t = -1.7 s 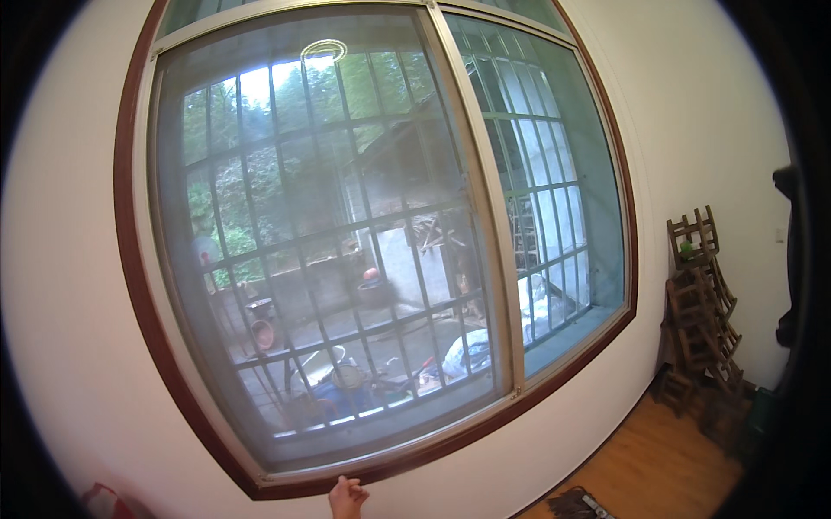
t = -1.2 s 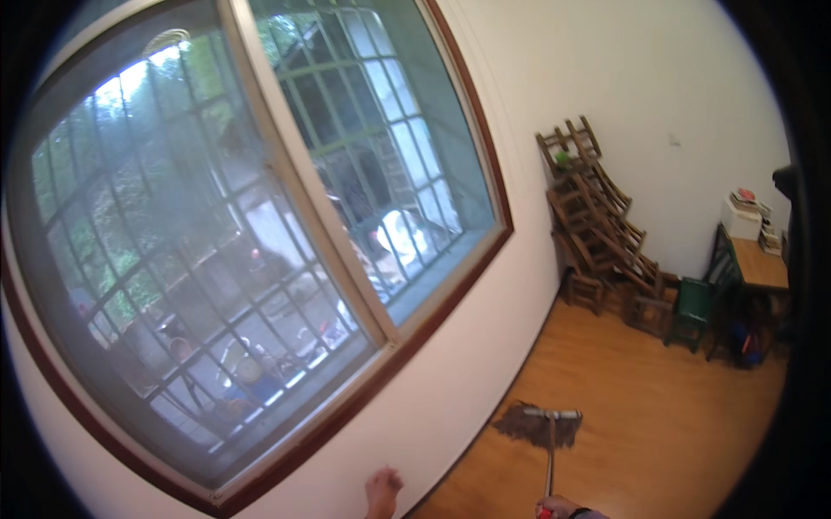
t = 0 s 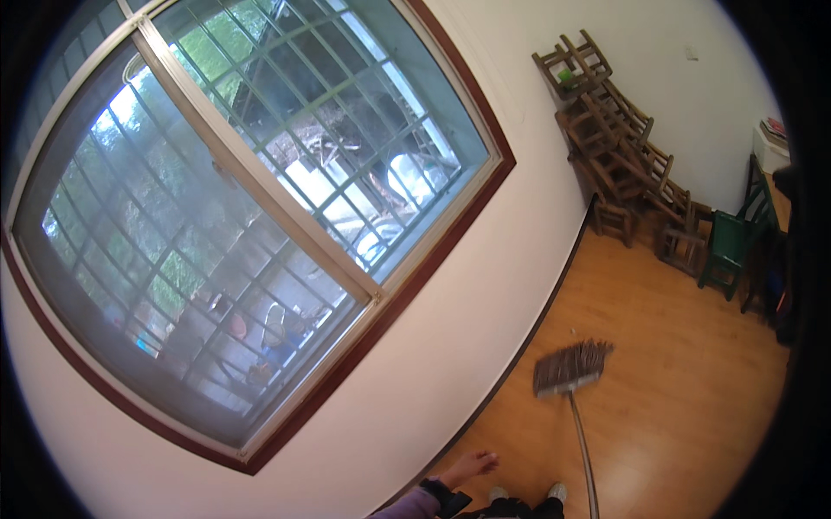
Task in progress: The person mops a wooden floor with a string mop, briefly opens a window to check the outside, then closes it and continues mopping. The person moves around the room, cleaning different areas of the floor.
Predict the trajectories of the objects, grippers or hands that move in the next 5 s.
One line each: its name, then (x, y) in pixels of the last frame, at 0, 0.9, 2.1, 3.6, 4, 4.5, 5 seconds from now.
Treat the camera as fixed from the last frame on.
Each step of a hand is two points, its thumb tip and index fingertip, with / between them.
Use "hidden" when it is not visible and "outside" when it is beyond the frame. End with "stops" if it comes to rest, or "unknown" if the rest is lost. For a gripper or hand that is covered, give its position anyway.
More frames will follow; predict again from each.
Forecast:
string mop with metal handle: (573, 393) (547, 355) (523, 440) (346, 22) (322, 32) outside (362, 100)
left hand: (492, 455)/(496, 460) (489, 414)/(490, 416) (548, 508)/outside (503, 145)/(512, 146) (471, 146)/(469, 141) (462, 79)/(444, 77) (542, 196)/(534, 194)
right hand: (587, 498)/(596, 479) (572, 435)/(570, 438) outside (609, 335)/(614, 339) (573, 322)/(571, 315) (541, 222)/(554, 221) (614, 316)/(622, 323)

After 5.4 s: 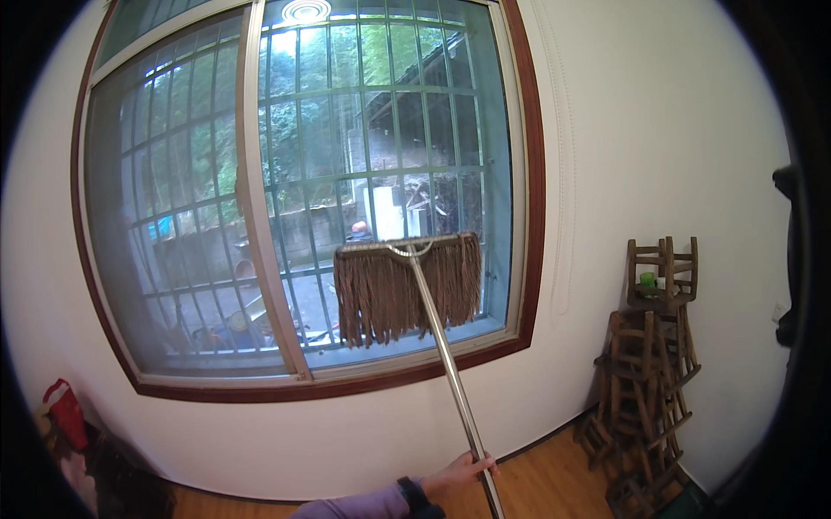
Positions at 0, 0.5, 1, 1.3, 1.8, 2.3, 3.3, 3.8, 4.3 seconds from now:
string mop with metal handle: (419, 276) (430, 143) (481, 331) (523, 414) (531, 441) (473, 496) (298, 515) (287, 518) outside
left hand: (491, 459)/(493, 463) (498, 344)/(496, 326) (545, 481)/(548, 488) outside outside outside outside outside unknown

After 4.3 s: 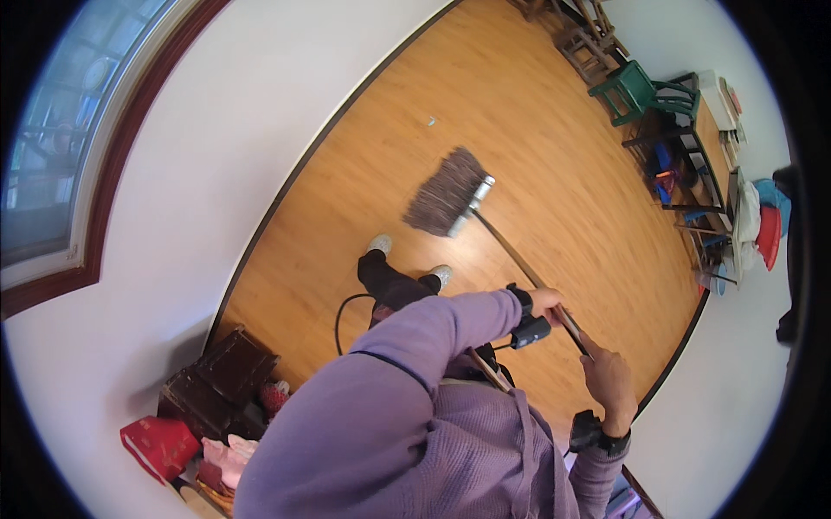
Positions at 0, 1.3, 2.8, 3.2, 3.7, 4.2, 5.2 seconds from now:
string mop with metal handle: (476, 214) (415, 78) (524, 97) (482, 124) (471, 114) (573, 171) outside
left hand: (565, 301)/(567, 305) (486, 173)/(492, 181) (525, 232)/(523, 259) (504, 217)/(508, 231) (482, 188)/(483, 197) (545, 223)/(547, 229) (529, 66)/(533, 73)
right hand: (583, 362)/(583, 331) (509, 198)/(503, 184) (567, 324)/(568, 311) (541, 238)/(543, 238) (531, 202)/(537, 206) (549, 201)/(561, 200) (575, 70)/(574, 72)

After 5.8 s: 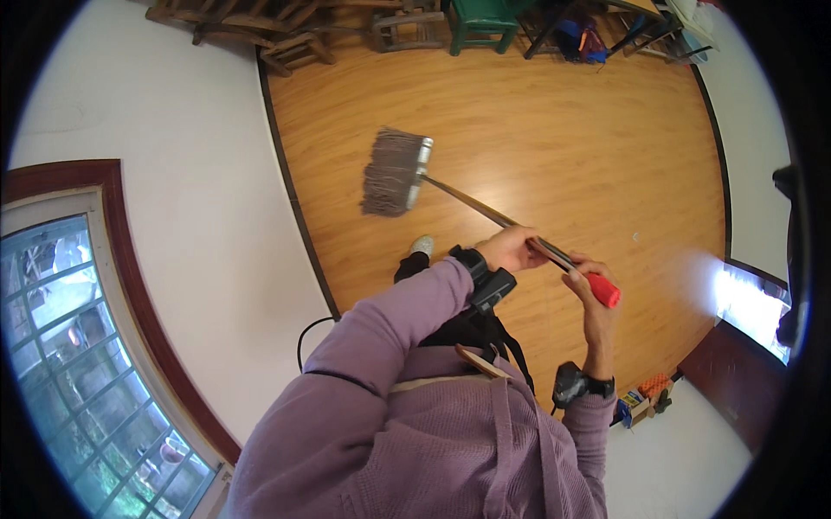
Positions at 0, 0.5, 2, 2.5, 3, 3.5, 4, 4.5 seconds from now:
string mop with metal handle: (428, 180) (603, 198) (372, 85) (552, 101) (674, 156) (689, 146) (614, 119) (645, 184)
left hand: (538, 229)/(544, 239) (608, 238)/(616, 251) (447, 121)/(448, 124) (590, 174)/(591, 178) (661, 198)/(662, 206) (670, 206)/(672, 219) (600, 155)/(598, 171) (623, 174)/(618, 196)
right hand: (571, 275)/(577, 272) (599, 286)/(610, 281) (493, 121)/(495, 115) (641, 200)/(644, 198) (683, 221)/(690, 217) (714, 262)/(720, 262) (650, 211)/(651, 211) (670, 213)/(672, 210)

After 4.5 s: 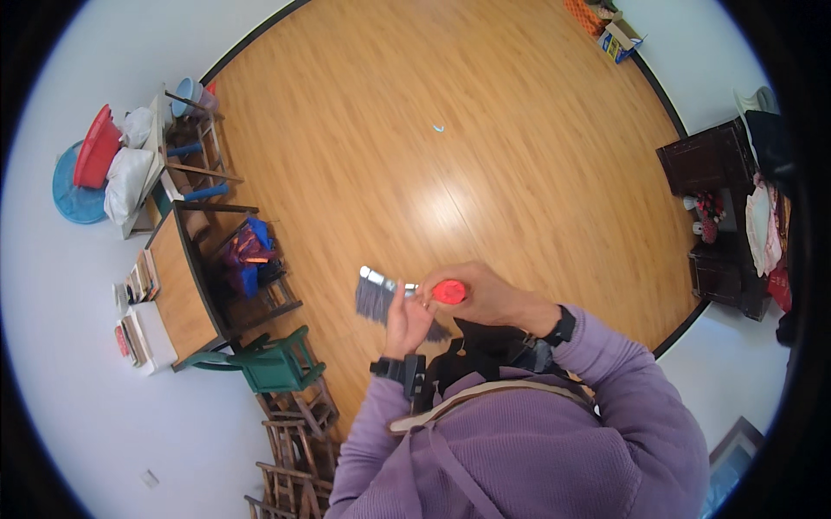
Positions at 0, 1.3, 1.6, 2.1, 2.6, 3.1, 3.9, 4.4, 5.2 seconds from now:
string mop with metal handle: (403, 291) (357, 233) (332, 200) (266, 122) (207, 152) (282, 110) (207, 130) (160, 130) (233, 153)
left hand: (398, 282)/(425, 275) (260, 336)/(283, 320) (241, 333)/(262, 301) (191, 314)/(200, 282) (165, 234)/(172, 200) (196, 217)/(208, 189) (133, 219)/(136, 199) (135, 229)/(138, 210) (263, 204)/(279, 203)
right hand: (434, 306)/(429, 295) (347, 292)/(346, 290) (343, 265)/(344, 265) (293, 198)/(299, 202) (244, 200)/(247, 203) (300, 177)/(299, 178) (253, 167)/(254, 167) (218, 152)/(217, 152) (306, 213)/(312, 200)

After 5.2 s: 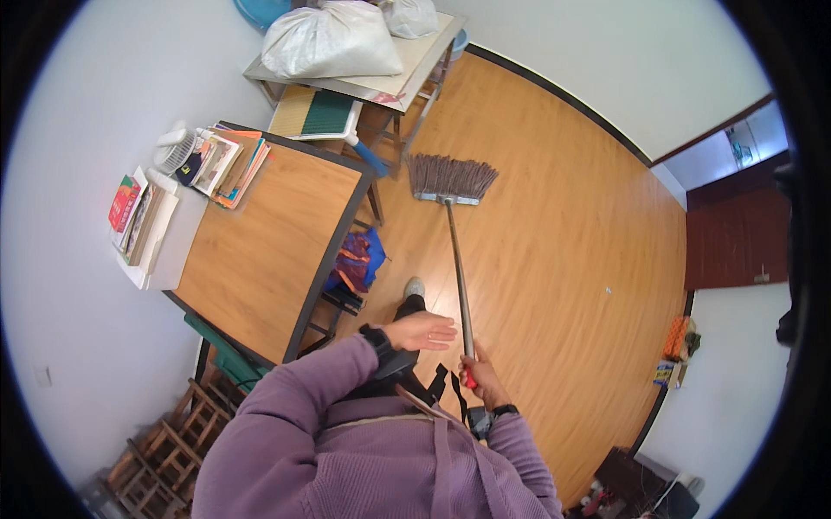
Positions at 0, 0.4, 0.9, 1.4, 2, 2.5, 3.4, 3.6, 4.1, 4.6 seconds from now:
string mop with metal handle: (449, 208) (444, 239) (458, 177) (481, 122) (509, 81) (509, 57) (520, 86) (520, 113) (560, 121) (555, 65)
left hand: (449, 320)/(455, 328) (457, 376)/(448, 387) (478, 297)/(477, 308) (477, 208)/(479, 210) (508, 150)/(502, 152) (514, 115)/(511, 121) (550, 162)/(536, 184) (541, 197)/(521, 221) (558, 173)/(546, 187) (542, 99)/(542, 110)
right hand: (462, 356)/(468, 343) (443, 377)/(439, 376) (463, 300)/(461, 299) (472, 207)/(471, 210) (489, 156)/(491, 159) (505, 119)/(504, 120) (533, 175)/(530, 182) (515, 213)/(510, 218) (537, 181)/(530, 182) (539, 95)/(536, 99)

